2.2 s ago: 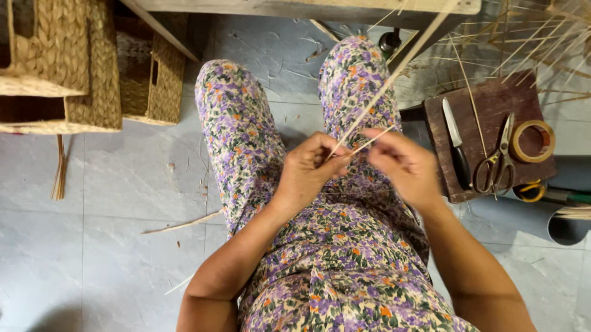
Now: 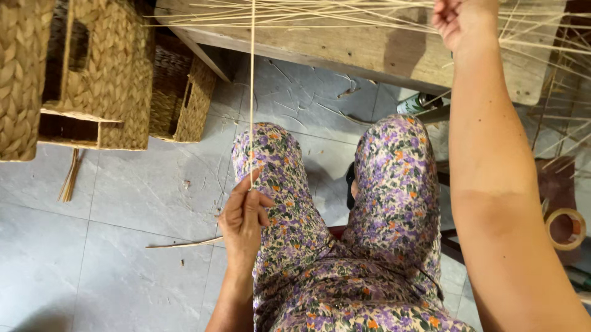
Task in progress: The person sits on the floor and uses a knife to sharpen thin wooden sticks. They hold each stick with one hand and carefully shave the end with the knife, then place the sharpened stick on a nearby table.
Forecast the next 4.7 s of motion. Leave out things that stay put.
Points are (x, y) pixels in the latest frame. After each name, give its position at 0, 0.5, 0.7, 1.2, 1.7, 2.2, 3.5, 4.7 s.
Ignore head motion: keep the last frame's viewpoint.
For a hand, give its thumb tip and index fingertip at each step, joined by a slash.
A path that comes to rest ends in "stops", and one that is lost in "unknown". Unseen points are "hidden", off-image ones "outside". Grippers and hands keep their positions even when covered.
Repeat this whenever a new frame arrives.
thin wooden stick: (253, 92) (283, 116) (292, 112) (333, 145) (376, 168) (402, 188) (411, 201) (417, 192)
black-handled knife: (486, 215) (486, 215) (486, 215) (491, 223) (412, 243) (357, 263) (367, 256) (364, 253)
left hand: (252, 194)/(255, 176) (255, 199)/(261, 190) (274, 199)/(279, 191) (295, 210)/(301, 203) (312, 233)/(318, 226) (329, 245)/(332, 241) (338, 260)/(339, 256) (334, 247)/(334, 239)
right hand: outside (519, 176)/(514, 177) (502, 223)/(509, 217) (477, 221)/(488, 217) (408, 248)/(397, 209) (351, 264)/(330, 224) (364, 252)/(351, 240) (359, 255)/(343, 214)

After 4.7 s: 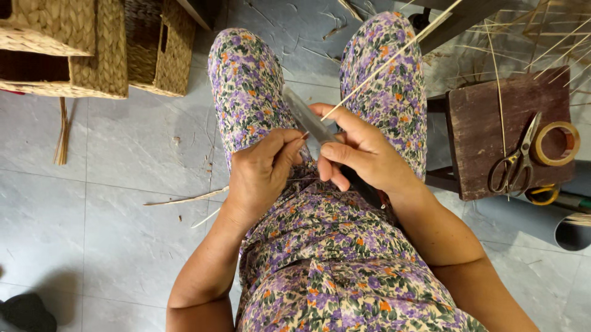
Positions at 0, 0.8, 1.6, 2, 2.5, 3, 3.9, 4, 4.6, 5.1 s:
thin wooden stick: (380, 69) (374, 64) (400, 74) (364, 67) (386, 74) (383, 76) (381, 77) (383, 74) (392, 80) (375, 70)
black-handled knife: (332, 148) (335, 155) (336, 155) (341, 154) (333, 159) (330, 162) (335, 156) (333, 155) (362, 136) (343, 149)
left hand: (300, 142)/(300, 134) (305, 137)/(308, 135) (301, 151)/(304, 153) (291, 144)/(298, 144) (305, 148)/(309, 150) (303, 151)/(304, 150) (306, 158)/(310, 151) (308, 153)/(309, 149) (298, 165)/(299, 164) (315, 144)/(316, 142)
right hand: (326, 147)/(310, 111) (332, 151)/(316, 116) (334, 147)/(316, 132) (337, 152)/(319, 115) (328, 152)/(310, 131) (326, 156)/(306, 136) (334, 143)/(321, 135) (330, 147)/(316, 139) (359, 125)/(345, 119) (343, 143)/(328, 122)

